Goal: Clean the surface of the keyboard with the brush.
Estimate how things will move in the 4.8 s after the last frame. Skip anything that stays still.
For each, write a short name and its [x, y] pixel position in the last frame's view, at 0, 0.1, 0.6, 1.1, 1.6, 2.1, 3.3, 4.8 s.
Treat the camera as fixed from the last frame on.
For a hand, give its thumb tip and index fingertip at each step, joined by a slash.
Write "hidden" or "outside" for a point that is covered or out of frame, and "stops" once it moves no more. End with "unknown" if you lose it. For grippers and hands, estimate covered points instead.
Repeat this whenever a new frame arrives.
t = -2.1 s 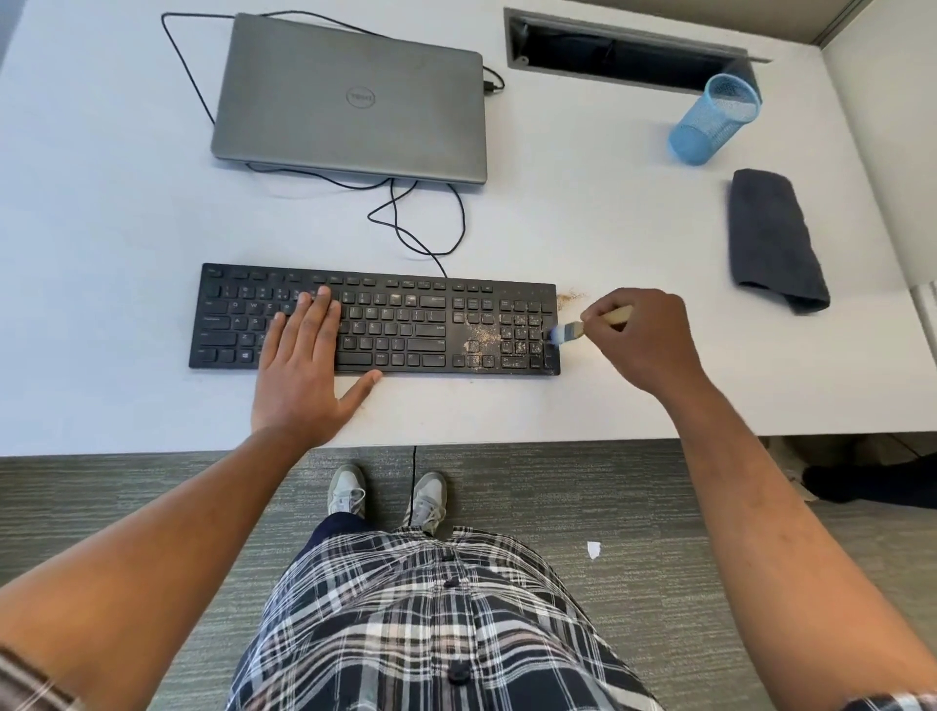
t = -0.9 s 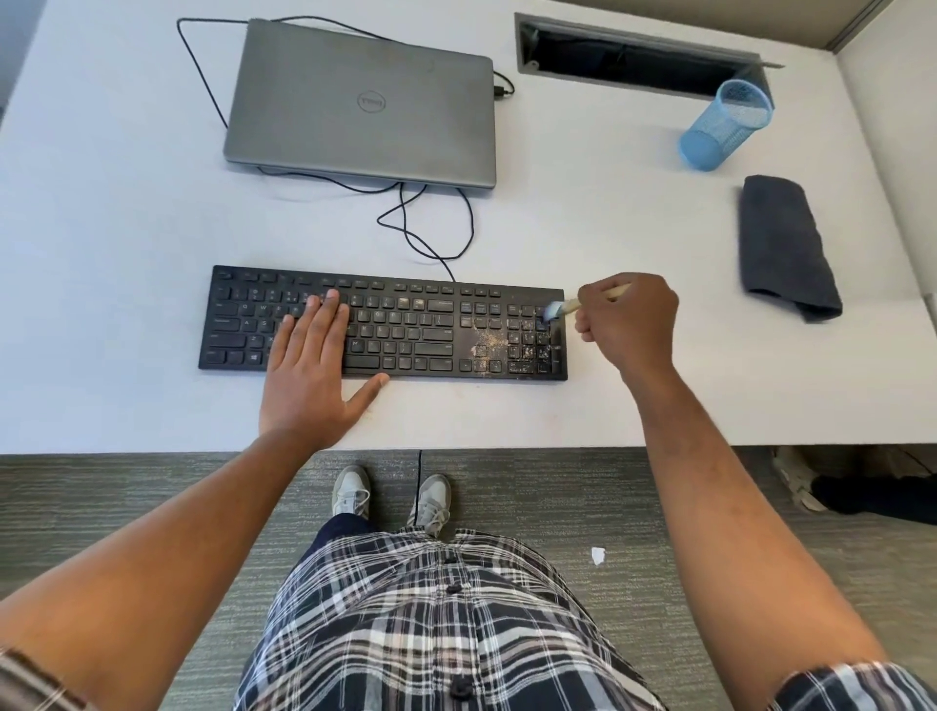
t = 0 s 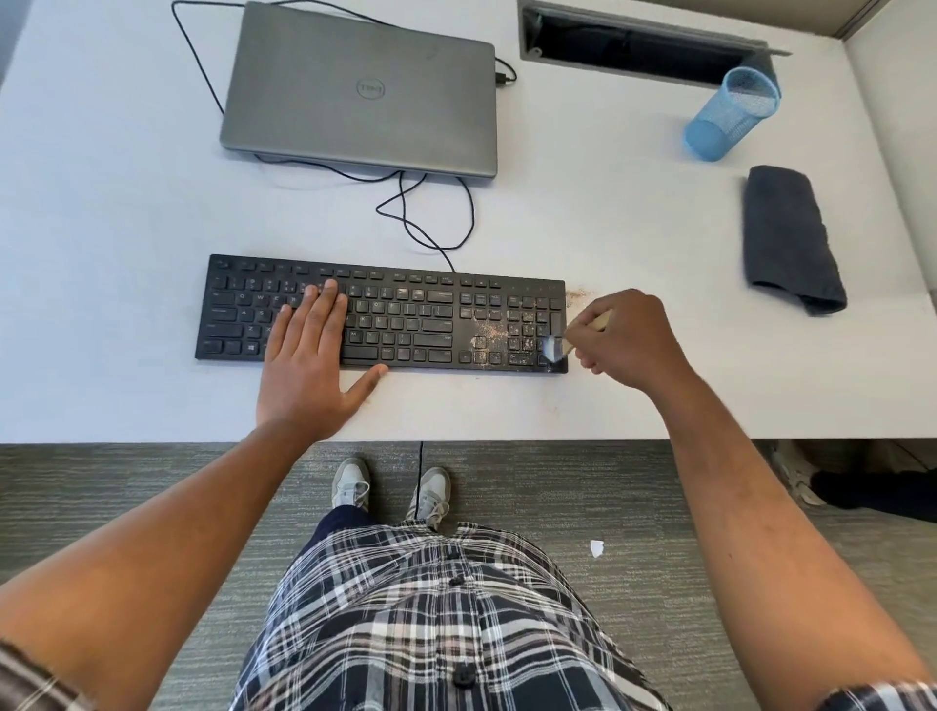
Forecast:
small wooden-handled paintbrush: [578, 336] [580, 340] [586, 331] [582, 341] [596, 330] [592, 322] [572, 356] [555, 361]
right hand: [578, 331]/[573, 344] [579, 332]/[577, 346] [586, 328]/[577, 340] [585, 339]/[578, 351] [604, 327]/[594, 334] [596, 318]/[582, 328] [574, 345]/[564, 357] [553, 355]/[545, 360]

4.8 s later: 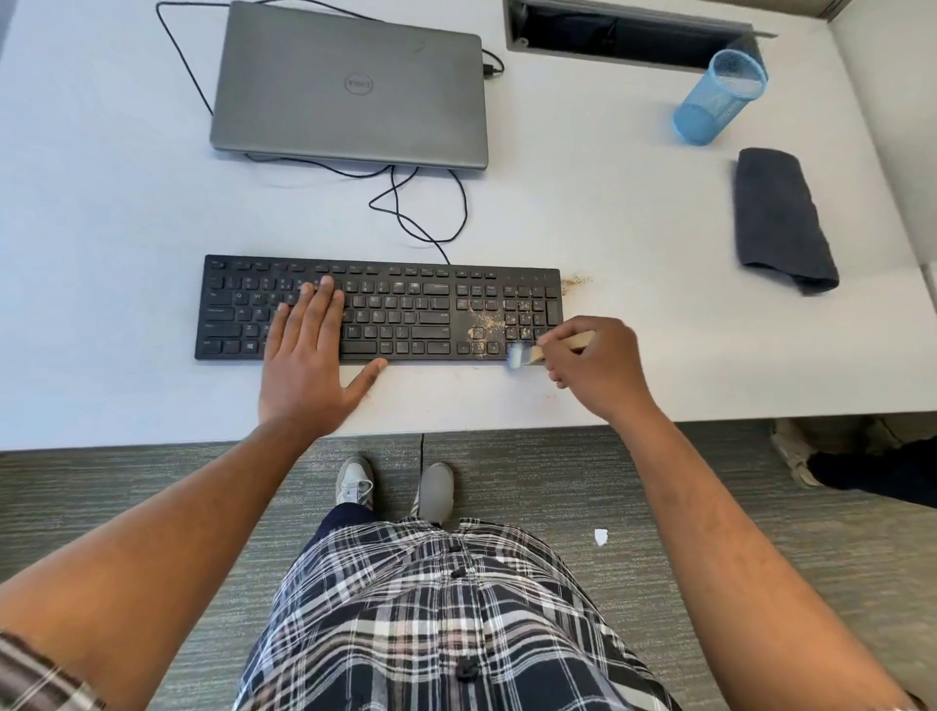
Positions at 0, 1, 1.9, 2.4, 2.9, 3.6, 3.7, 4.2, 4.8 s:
small wooden-handled paintbrush: [552, 347] [578, 298] [558, 334] [576, 281] [560, 288] [554, 290] [569, 293] [558, 327] [572, 320]
right hand: [550, 341]/[542, 347] [584, 295]/[572, 297] [554, 332]/[548, 346] [579, 284]/[564, 281] [567, 281]/[560, 290] [566, 285]/[561, 299] [588, 286]/[588, 304] [568, 321]/[566, 339] [585, 313]/[579, 331]

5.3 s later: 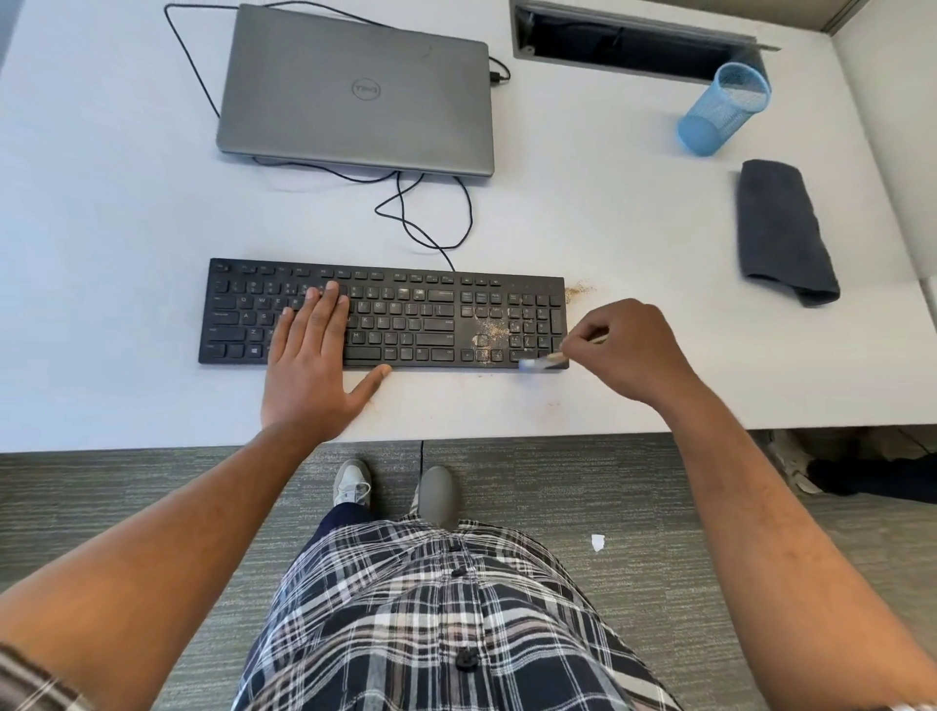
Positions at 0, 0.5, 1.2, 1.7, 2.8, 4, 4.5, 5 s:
small wooden-handled paintbrush: [564, 353] [565, 278] [538, 372] [544, 313] [573, 316] [558, 335] [556, 348] [546, 344]
right hand: [574, 345]/[567, 358] [566, 276]/[561, 274] [542, 365]/[534, 373] [556, 313]/[546, 325] [574, 306]/[566, 315] [557, 318]/[561, 344] [559, 330]/[549, 348] [547, 333]/[536, 343]

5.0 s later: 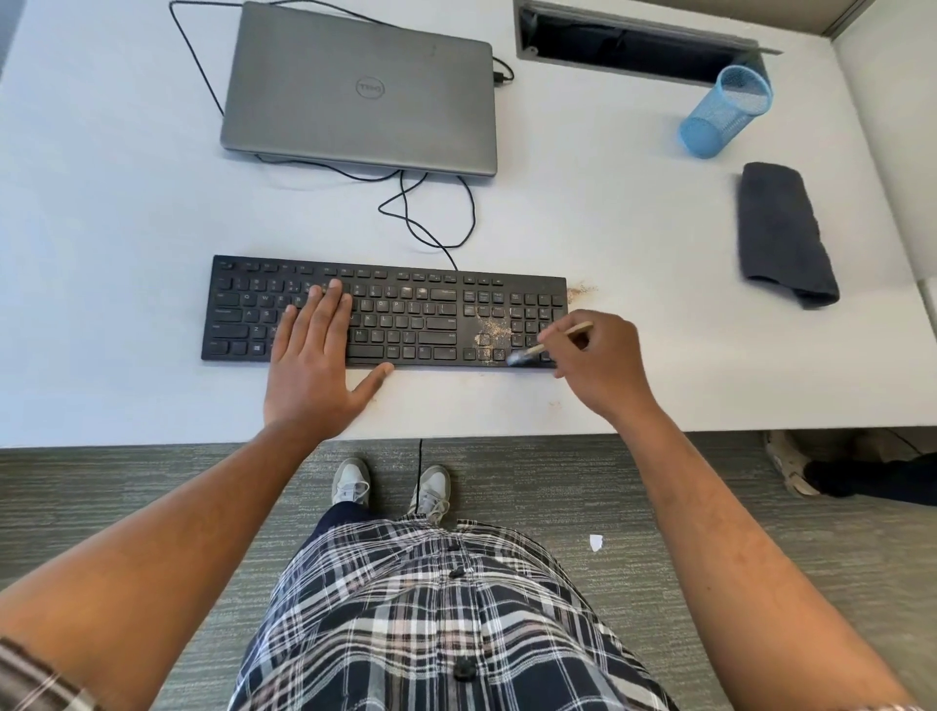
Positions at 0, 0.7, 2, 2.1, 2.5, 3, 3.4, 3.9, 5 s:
small wooden-handled paintbrush: [549, 343] [560, 314] [542, 294] [535, 320] [547, 315] [537, 339] [538, 342] [530, 283] [541, 350]
right hand: [550, 332]/[538, 342] [562, 303]/[552, 311] [544, 285]/[532, 298] [537, 308]/[527, 323] [549, 303]/[537, 313] [543, 321]/[530, 336] [538, 325]/[532, 345] [532, 278]/[523, 286] [540, 339]/[530, 348]

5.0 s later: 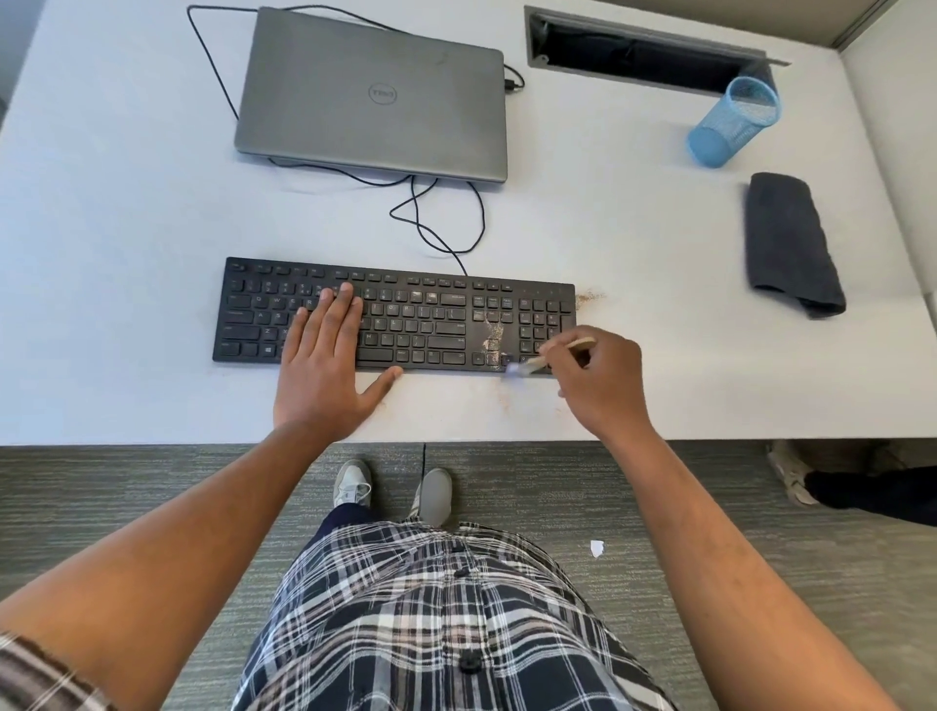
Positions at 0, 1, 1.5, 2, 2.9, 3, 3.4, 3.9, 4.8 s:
small wooden-handled paintbrush: [550, 356] [573, 300] [600, 291] [526, 281] [523, 345] [533, 341] [550, 333] [541, 343] [536, 354]
left hand: [397, 361]/[348, 297] [396, 362]/[346, 296] [396, 362]/[346, 296] [397, 362]/[347, 297] [397, 363]/[346, 297] [397, 363]/[346, 296] [397, 363]/[346, 296] [395, 363]/[345, 296] [340, 357]/[297, 282]
right hand: [551, 346]/[540, 355] [582, 293]/[570, 304] [606, 287]/[601, 301] [530, 269]/[520, 279] [529, 331]/[530, 358] [542, 321]/[531, 344] [554, 321]/[540, 334] [549, 328]/[532, 337] [545, 341]/[522, 351]

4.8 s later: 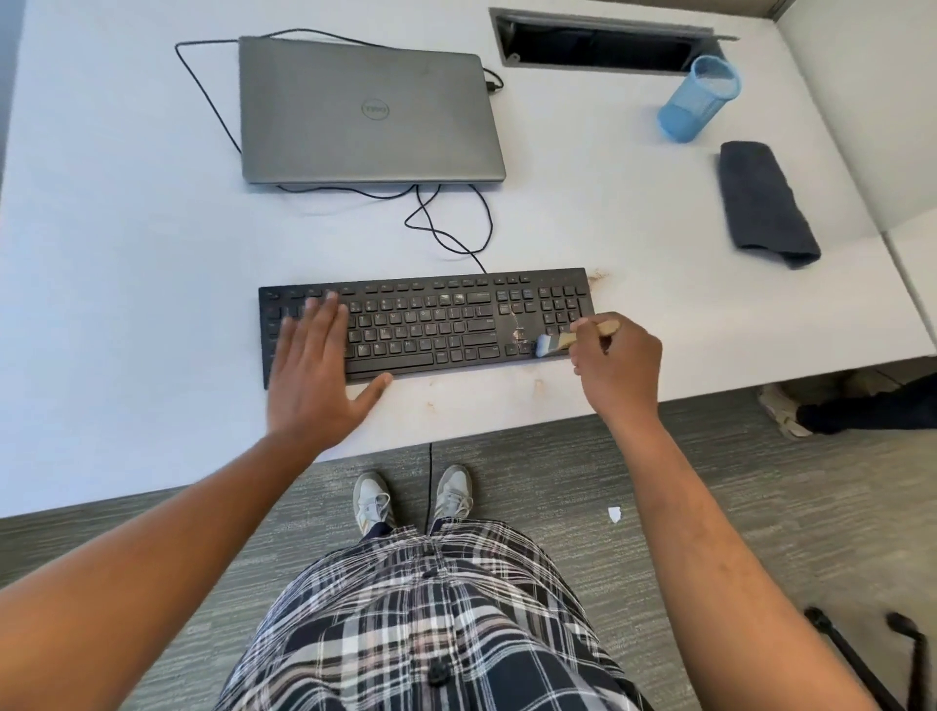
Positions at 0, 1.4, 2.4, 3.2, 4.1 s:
small wooden-handled paintbrush: [577, 336] [544, 288] [533, 310] [547, 322] [539, 326]
left hand: [386, 367]/[333, 302] [342, 377]/[285, 300] stops
right hand: [583, 322]/[564, 334] [549, 275]/[542, 283] [533, 299]/[527, 314] [546, 310]/[547, 331] [538, 318]/[529, 338]

